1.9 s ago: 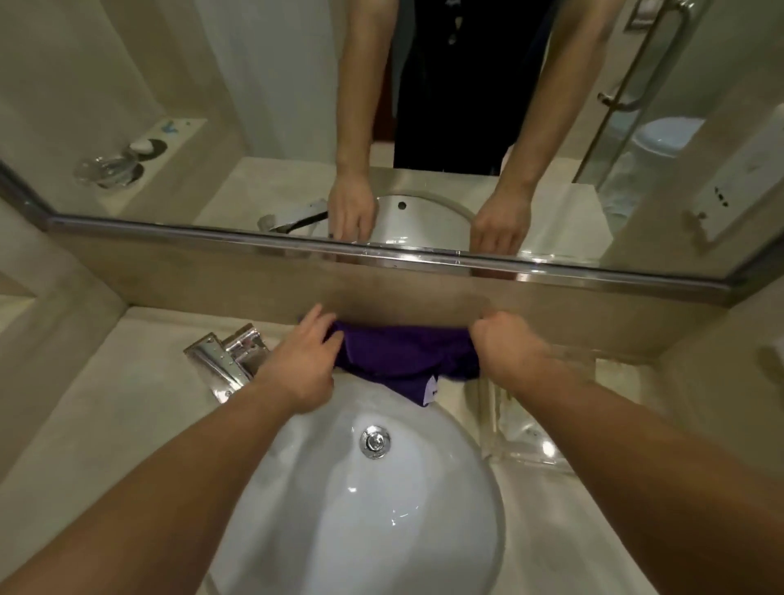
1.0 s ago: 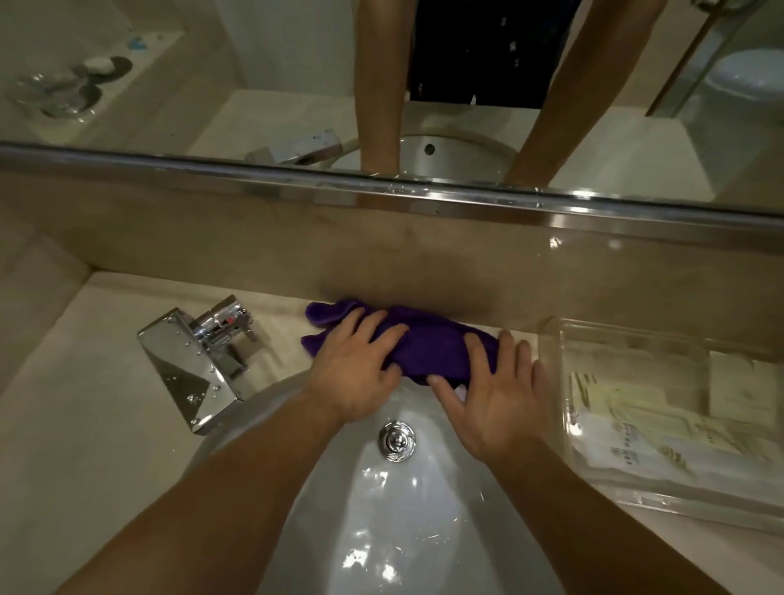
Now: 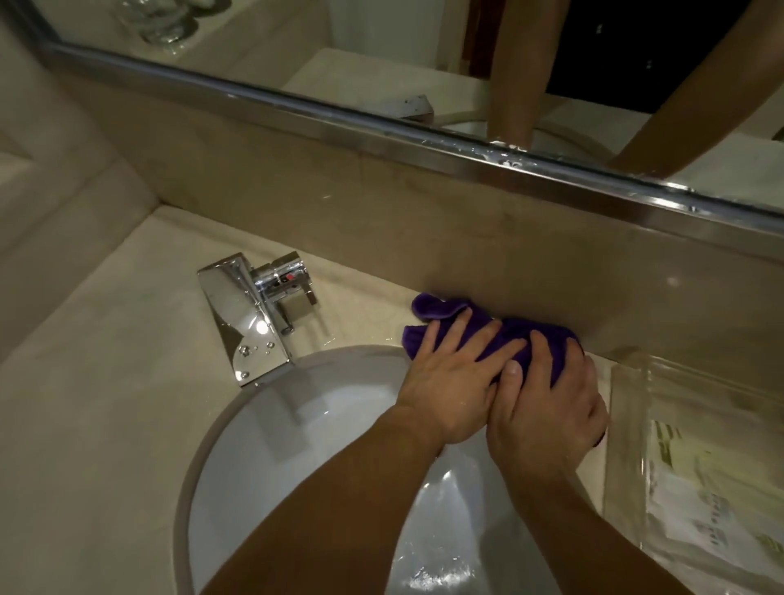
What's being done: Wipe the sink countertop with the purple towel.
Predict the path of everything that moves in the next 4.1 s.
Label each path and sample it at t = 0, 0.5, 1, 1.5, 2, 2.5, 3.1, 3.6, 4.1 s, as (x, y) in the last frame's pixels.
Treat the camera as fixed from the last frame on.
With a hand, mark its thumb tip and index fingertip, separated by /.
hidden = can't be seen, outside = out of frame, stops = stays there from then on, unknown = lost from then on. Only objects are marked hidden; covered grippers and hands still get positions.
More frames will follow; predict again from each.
purple towel: (500, 346) (465, 341) (385, 330) (341, 337) (279, 358) (229, 383) (154, 430) (125, 431) (195, 414)
left hand: (505, 370)/(518, 330) (467, 363)/(475, 319) (398, 353)/(393, 304) (346, 366)/(336, 322) (288, 392)/(290, 355) (229, 416)/(239, 372) (108, 409)/(131, 397) (83, 418)/(71, 356) (163, 428)/(163, 366)
right hand: (523, 365)/(548, 341) (486, 350)/(499, 320) (408, 330)/(415, 299) (349, 329)/(347, 301) (298, 357)/(311, 338) (251, 382)/(244, 355) (82, 347)/(112, 300) (104, 475)/(99, 376) (197, 432)/(159, 378)

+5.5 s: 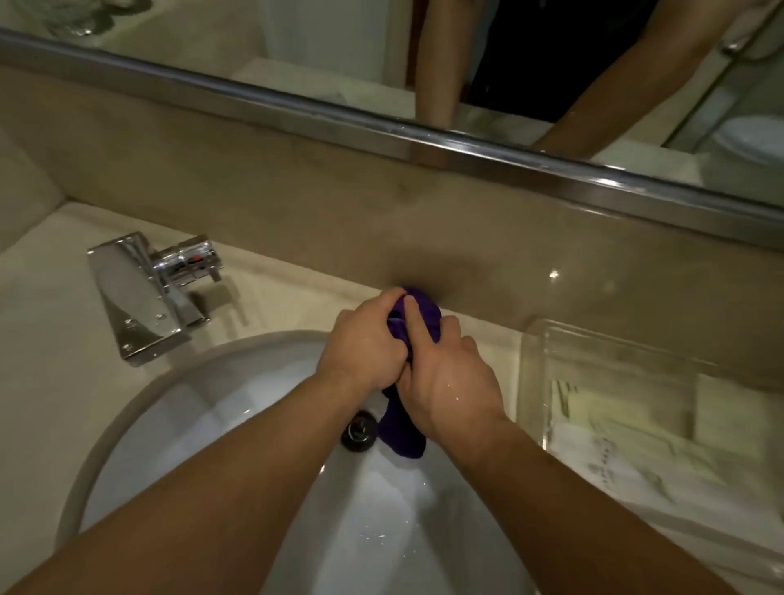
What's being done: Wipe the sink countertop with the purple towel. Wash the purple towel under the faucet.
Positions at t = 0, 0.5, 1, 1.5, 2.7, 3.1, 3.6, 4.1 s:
purple towel: (407, 362) (446, 437) (234, 454) (213, 473) (239, 461) (258, 431) (259, 408) (269, 421)
chrome faucet handle: (206, 261) (206, 261) (206, 261) (199, 263) (222, 256) stops
left hand: (395, 328)/(416, 295) (454, 376)/(431, 333) (232, 406)/(242, 388) (176, 536)/(159, 489) (220, 480)/(203, 451) (210, 442)/(195, 413) (249, 412)/(236, 389) (261, 408)/(252, 422)
right hand: (400, 360)/(413, 289) (468, 393)/(475, 360) (249, 429)/(238, 377) (178, 285)/(165, 302) (257, 465)/(270, 383) (286, 367)/(297, 392) (256, 394)/(269, 370) (275, 381)/(277, 391)

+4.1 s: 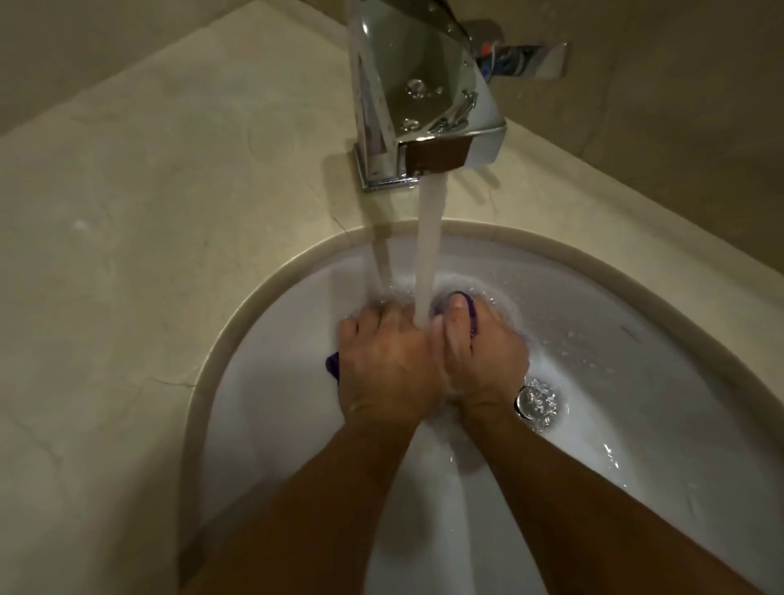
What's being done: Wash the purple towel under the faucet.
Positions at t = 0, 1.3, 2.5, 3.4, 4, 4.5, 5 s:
purple towel: (429, 346) hidden (432, 368) (420, 333) (459, 297) (426, 327) (422, 317)
left hand: (426, 326)/(402, 337) (403, 312)/(404, 304) (394, 297)/(420, 309) (403, 243)/(430, 263) (374, 212)/(427, 228) (417, 256)/(426, 255) (410, 245)/(419, 273)
right hand: (463, 300)/(443, 313) (430, 294)/(409, 308) (464, 290)/(443, 311) (431, 251)/(420, 280) (467, 247)/(447, 243) (422, 213)/(400, 243) unknown

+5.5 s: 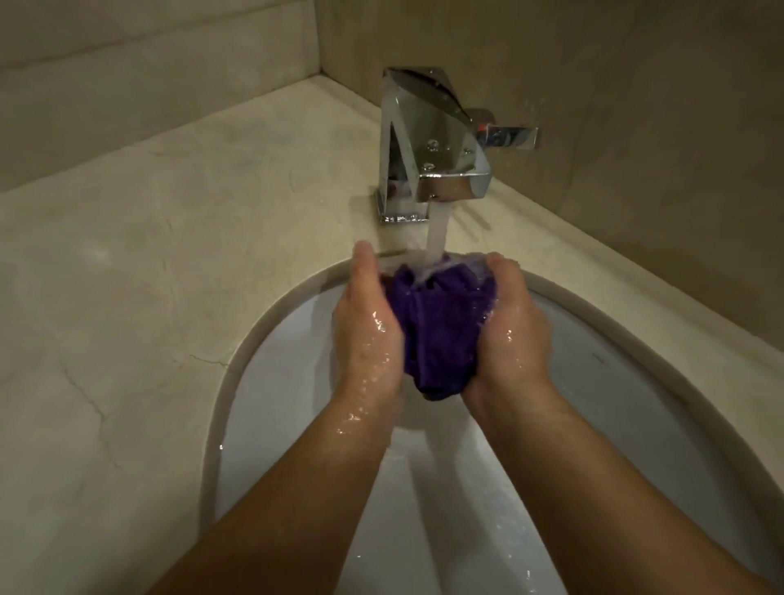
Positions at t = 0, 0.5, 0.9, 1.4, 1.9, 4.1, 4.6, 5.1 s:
purple towel: (442, 324) (405, 315) (399, 300) (451, 310) (427, 308) hidden (435, 303) (421, 326)
left hand: (367, 229)/(410, 254) (402, 236)/(419, 245) (394, 252)/(407, 271) (410, 245)/(468, 270) (402, 227)/(436, 246) unknown
right hand: (470, 259)/(454, 272) (403, 225)/(386, 251) (414, 241)/(410, 272) (464, 245)/(448, 250) (446, 227)/(422, 256) unknown

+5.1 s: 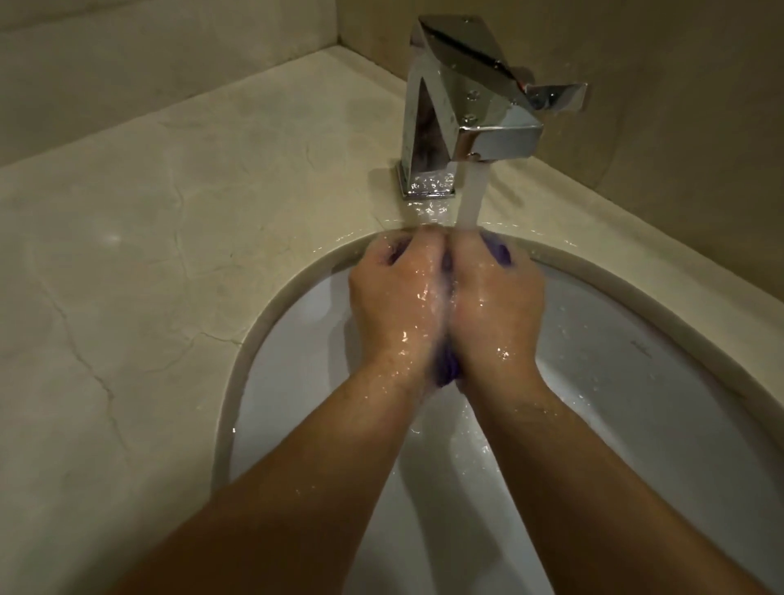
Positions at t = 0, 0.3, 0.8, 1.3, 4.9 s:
purple towel: (447, 307) (455, 311) (448, 286) (447, 297) (492, 279)
left hand: (445, 238)/(455, 238) (446, 246)/(462, 258) (427, 200)/(485, 220) (440, 210)/(457, 230) (441, 222)/(508, 269)
right hand: (452, 230)/(436, 245) (460, 244)/(457, 278) (478, 203)/(469, 214) (458, 199)/(440, 238) (522, 191)/(502, 222)

